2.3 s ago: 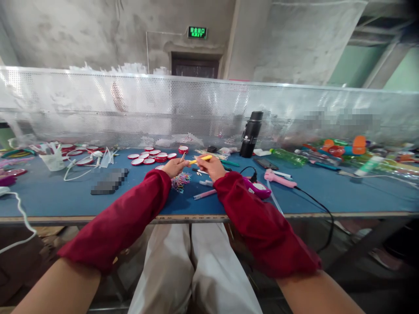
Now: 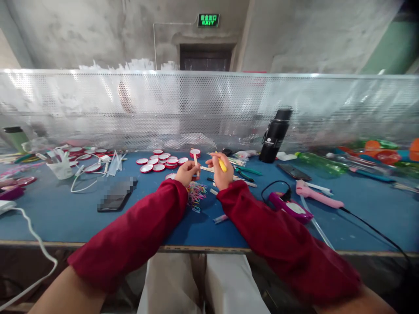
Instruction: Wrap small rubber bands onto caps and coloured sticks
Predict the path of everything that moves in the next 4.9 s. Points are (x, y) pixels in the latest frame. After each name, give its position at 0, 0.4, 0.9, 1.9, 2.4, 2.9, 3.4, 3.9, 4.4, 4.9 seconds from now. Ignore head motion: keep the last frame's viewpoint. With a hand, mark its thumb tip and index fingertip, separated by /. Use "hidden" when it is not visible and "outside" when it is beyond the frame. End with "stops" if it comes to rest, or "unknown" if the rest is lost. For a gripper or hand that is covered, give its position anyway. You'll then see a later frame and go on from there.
small wooden stick: (196, 161) (197, 165) (198, 165) (204, 168) (201, 169) (200, 166) stops
left hand: (202, 165)/(198, 167) (201, 167)/(200, 169) (201, 167)/(200, 170) (210, 174)/(207, 180) (208, 170)/(206, 175) stops
right hand: (215, 156)/(210, 155) (208, 161)/(208, 157) (209, 162)/(210, 160) (205, 166)/(208, 159) (225, 154)/(213, 154) (207, 164)/(210, 164) (207, 163)/(209, 167) stops

